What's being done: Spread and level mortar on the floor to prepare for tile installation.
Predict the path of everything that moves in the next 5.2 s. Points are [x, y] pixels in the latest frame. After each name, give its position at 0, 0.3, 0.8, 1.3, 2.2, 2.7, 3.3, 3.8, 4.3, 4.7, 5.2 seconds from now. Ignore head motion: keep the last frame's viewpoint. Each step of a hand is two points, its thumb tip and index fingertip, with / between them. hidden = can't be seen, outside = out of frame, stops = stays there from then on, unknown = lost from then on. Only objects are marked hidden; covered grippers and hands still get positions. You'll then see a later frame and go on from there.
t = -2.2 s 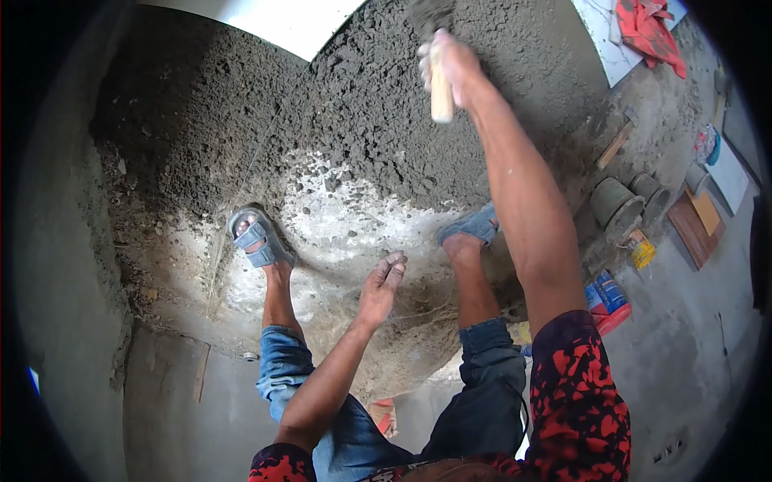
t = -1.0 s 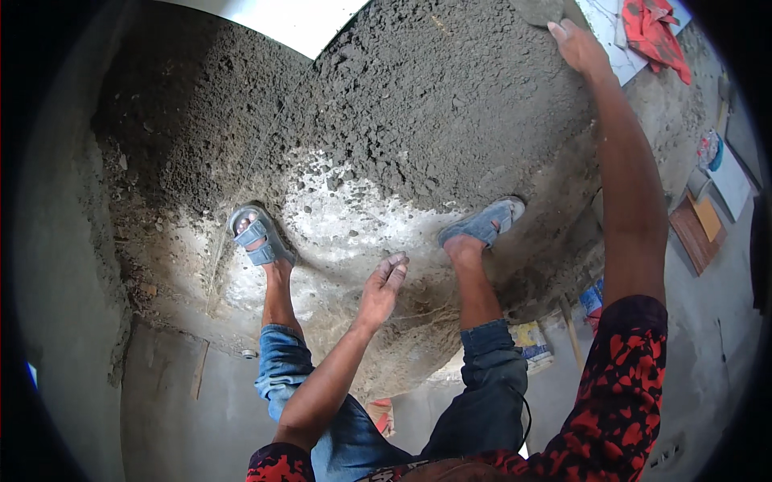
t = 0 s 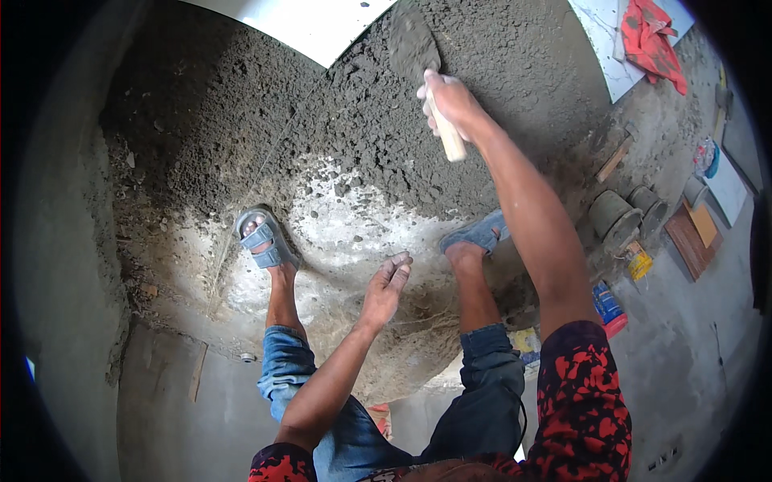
trowel with wooden handle: [419, 55] [455, 26] [405, 160] [398, 119] [432, 62] [424, 55] [495, 19] [484, 18] [537, 13] [425, 34] [361, 114]
right hand: [430, 70]/[423, 93] [458, 43]/[446, 62] [424, 168]/[440, 159] [427, 132]/[439, 122] [462, 74]/[477, 69] [453, 58]/[468, 66] [517, 19]/[529, 25] [503, 18]/[516, 27] outside/[525, 3] [424, 54]/[419, 70] [369, 143]/[378, 150]

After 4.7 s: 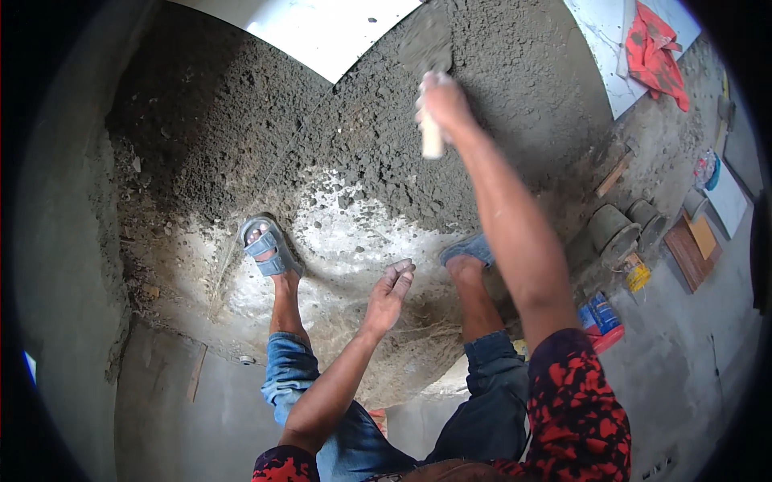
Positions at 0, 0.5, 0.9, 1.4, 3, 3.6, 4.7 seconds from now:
trowel with wooden handle: [431, 51] [366, 130] [513, 59] [510, 47] [574, 154] [500, 141] [530, 195]
right hand: [429, 72]/[424, 86] [373, 159]/[381, 165] [506, 77]/[513, 81] [490, 55]/[487, 63] [562, 161]/[551, 163] [503, 168]/[492, 175] [523, 210]/[506, 207]

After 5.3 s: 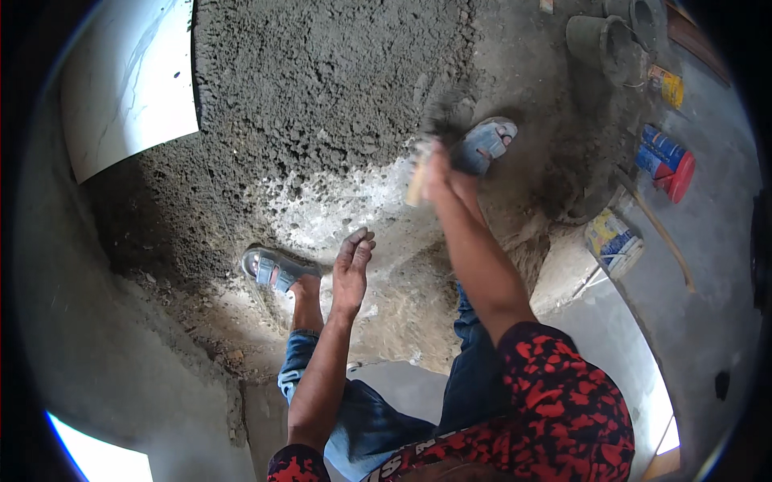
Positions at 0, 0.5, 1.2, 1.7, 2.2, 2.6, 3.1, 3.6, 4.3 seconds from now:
trowel with wooden handle: [443, 114] [369, 140] [371, 151] [372, 141] [374, 131] [358, 104] [331, 103] [435, 119] [377, 99]
left hand: [367, 242]/[367, 230] [341, 253]/[343, 241] [357, 247]/[360, 236] [359, 247]/[362, 236] [362, 243]/[365, 232] [364, 245]/[366, 233] [359, 247]/[363, 235] [359, 253]/[360, 241] [353, 257]/[354, 244]
right hand: [433, 137]/[418, 142] [389, 160]/[402, 154] [401, 166]/[409, 153] [406, 148]/[409, 137] [413, 130]/[411, 125] [392, 114]/[396, 104] [328, 132]/[326, 145] [424, 144]/[432, 145] [375, 121]/[370, 135]

